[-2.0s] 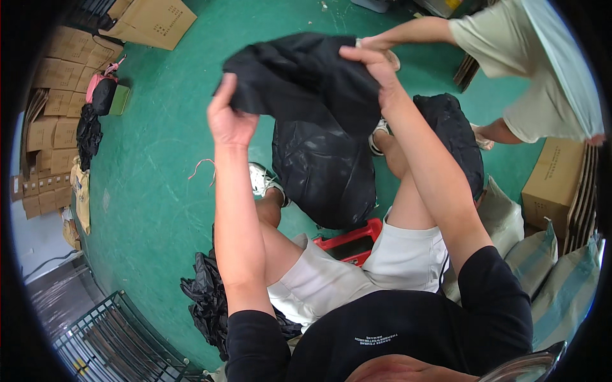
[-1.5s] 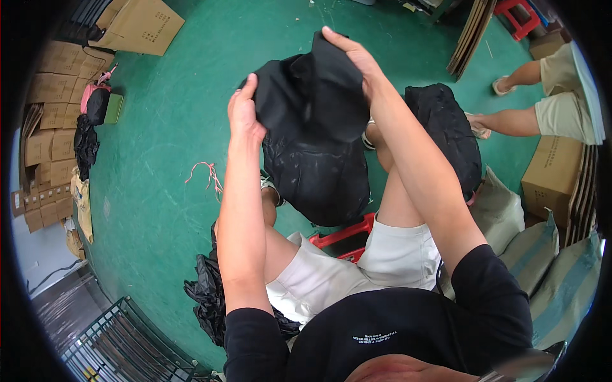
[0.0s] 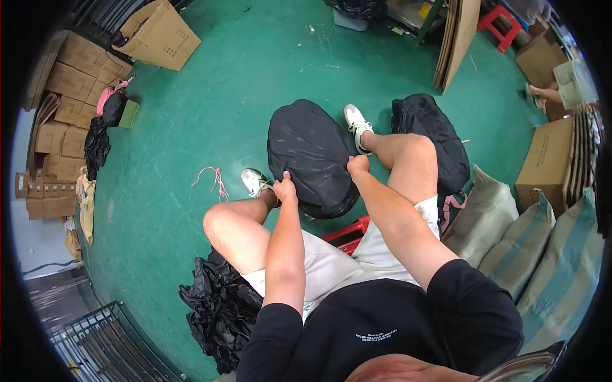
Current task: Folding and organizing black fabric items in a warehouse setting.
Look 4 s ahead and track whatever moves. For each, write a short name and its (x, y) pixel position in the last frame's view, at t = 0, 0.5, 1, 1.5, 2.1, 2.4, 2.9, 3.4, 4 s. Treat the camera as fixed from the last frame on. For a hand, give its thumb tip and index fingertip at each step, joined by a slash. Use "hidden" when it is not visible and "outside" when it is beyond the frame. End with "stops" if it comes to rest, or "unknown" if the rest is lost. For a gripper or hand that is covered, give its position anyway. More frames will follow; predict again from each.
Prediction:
black fabric cover: (308, 153) (312, 154) (324, 168) stops
left hand: (286, 171)/(278, 180) (297, 187)/(292, 195) (300, 191)/(294, 195) (332, 205)/(320, 180) (264, 207)/(264, 194) (251, 199)/(252, 185) (220, 218)/(220, 202) (205, 198)/(203, 175) (274, 140)/(273, 124)
right hand: (348, 155)/(354, 160) (345, 165)/(351, 169) (344, 132)/(347, 130) (339, 122)/(344, 125) (383, 122)/(384, 122) (386, 121)/(388, 122) (374, 119)/(377, 121) (372, 121)/(370, 120) (312, 115)/(309, 126)

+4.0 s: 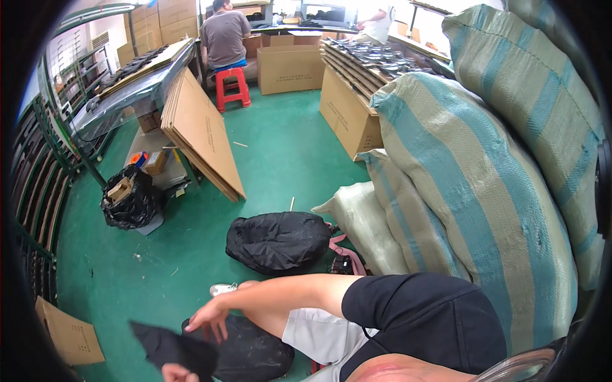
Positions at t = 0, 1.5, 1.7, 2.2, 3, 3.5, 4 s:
black fabric cover: (175, 349) (171, 309) (165, 347) (183, 347) (179, 352) (181, 345) (175, 349)
left hand: (193, 376)/(181, 367) (165, 307)/(161, 299) (162, 358)/(157, 354) (163, 357)/(159, 356) (143, 370)/(154, 373) (157, 360)/(147, 354) (137, 363)/(145, 350)
right hand: (192, 334)/(201, 338) (163, 313)/(159, 334) (163, 308)/(157, 331) (173, 341)/(153, 333) (169, 327)/(164, 325) (169, 321)/(164, 326) (161, 313)/(161, 319)

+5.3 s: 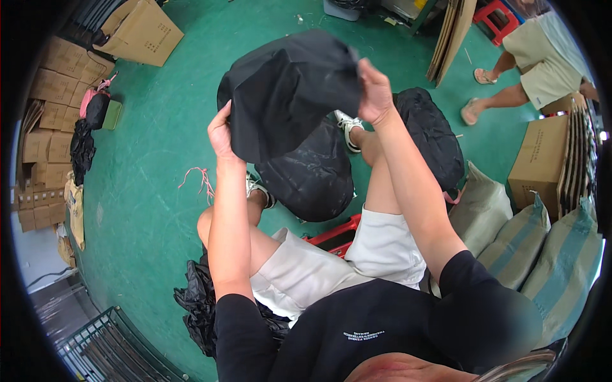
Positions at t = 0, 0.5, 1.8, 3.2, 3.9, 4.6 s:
black fabric cover: (289, 91) (272, 117) (252, 174) (254, 198) (286, 136) (249, 86)
left hand: (229, 106)/(242, 94) (223, 154)/(227, 138) (198, 215)/(200, 203) (211, 205)/(221, 192) (247, 143)/(255, 128) (227, 84)/(233, 80)
right hand: (362, 59)/(333, 59) (339, 91)/(330, 84) (308, 130)/(315, 145) (339, 107)/(308, 125) (327, 88)/(308, 88) (278, 72)/(278, 75)

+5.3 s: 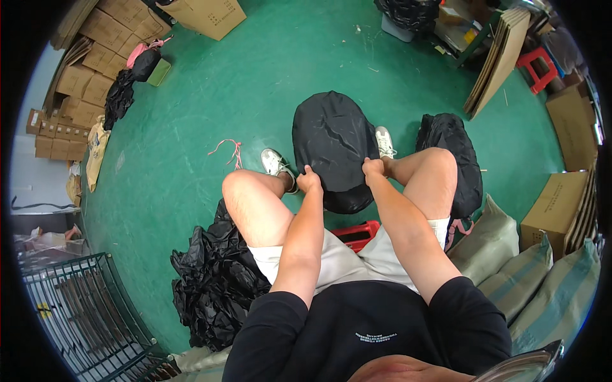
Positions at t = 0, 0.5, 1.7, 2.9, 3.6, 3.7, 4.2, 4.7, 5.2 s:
black fabric cover: (333, 140) (328, 129) (335, 125) (337, 148) (328, 145) stops
left hand: (307, 164)/(304, 175) (306, 144)/(309, 148) (310, 139)/(319, 143) (335, 191)/(336, 198) (341, 124)/(328, 106) (345, 129)/(330, 110) (332, 141)/(314, 126) (335, 158)/(314, 142) (354, 197)/(340, 175)
right hand: (365, 158)/(372, 163) (351, 137)/(361, 137) (373, 132)/(371, 134) (365, 188)/(364, 195) (362, 194)/(364, 193) (361, 173)/(362, 170) (328, 125)/(326, 109) (359, 148)/(379, 141) (348, 174)/(342, 158)

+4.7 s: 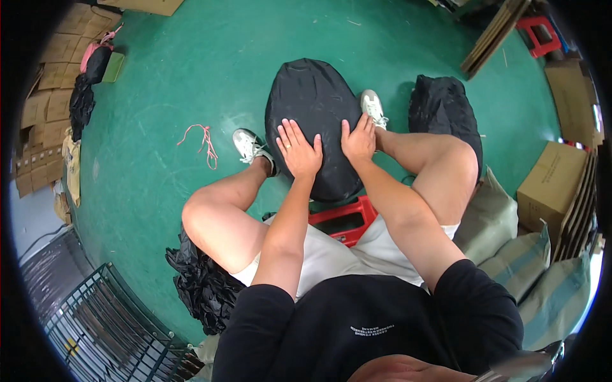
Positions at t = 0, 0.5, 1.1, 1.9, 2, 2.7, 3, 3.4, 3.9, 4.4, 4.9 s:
black fabric cover: hidden hidden hidden hidden hidden hidden hidden hidden (261, 244) (263, 247) (181, 248)
left hand: (317, 137)/(291, 122) (343, 179)/(324, 157) (370, 275)/(372, 271) unknown
right hand: (344, 122)/(367, 111) (334, 154)/(326, 136) (409, 88)/(410, 84) (411, 102)/(409, 102) (411, 103)/(409, 103) (401, 99)/(401, 102) (407, 94)/(405, 96) (421, 85)/(420, 87) (437, 91)/(441, 96) (430, 86)/(432, 89) (324, 100)/(320, 99)

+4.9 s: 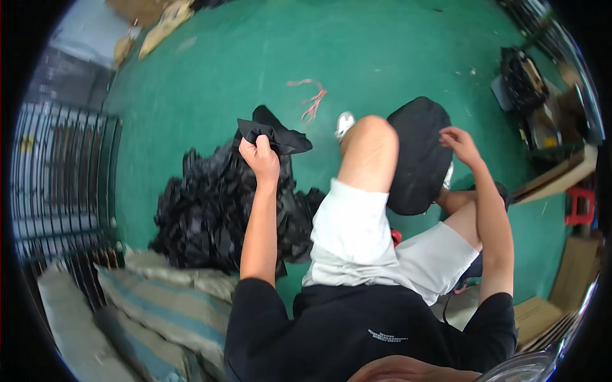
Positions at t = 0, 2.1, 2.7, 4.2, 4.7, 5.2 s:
black fabric cover: (273, 136) (463, 104) (472, 88) (430, 120) (439, 110) (455, 109)
left hand: (261, 134)/(268, 135) (440, 67)/(442, 66) (437, 51)/(426, 48) (414, 104)/(420, 95) (437, 77)/(440, 86) (438, 64)/(440, 71)
right hand: (444, 135)/(441, 134) (502, 113)/(499, 110) (505, 105)/(500, 96) (443, 127)/(452, 120) (461, 113)/(468, 93) (488, 101)/(480, 102)

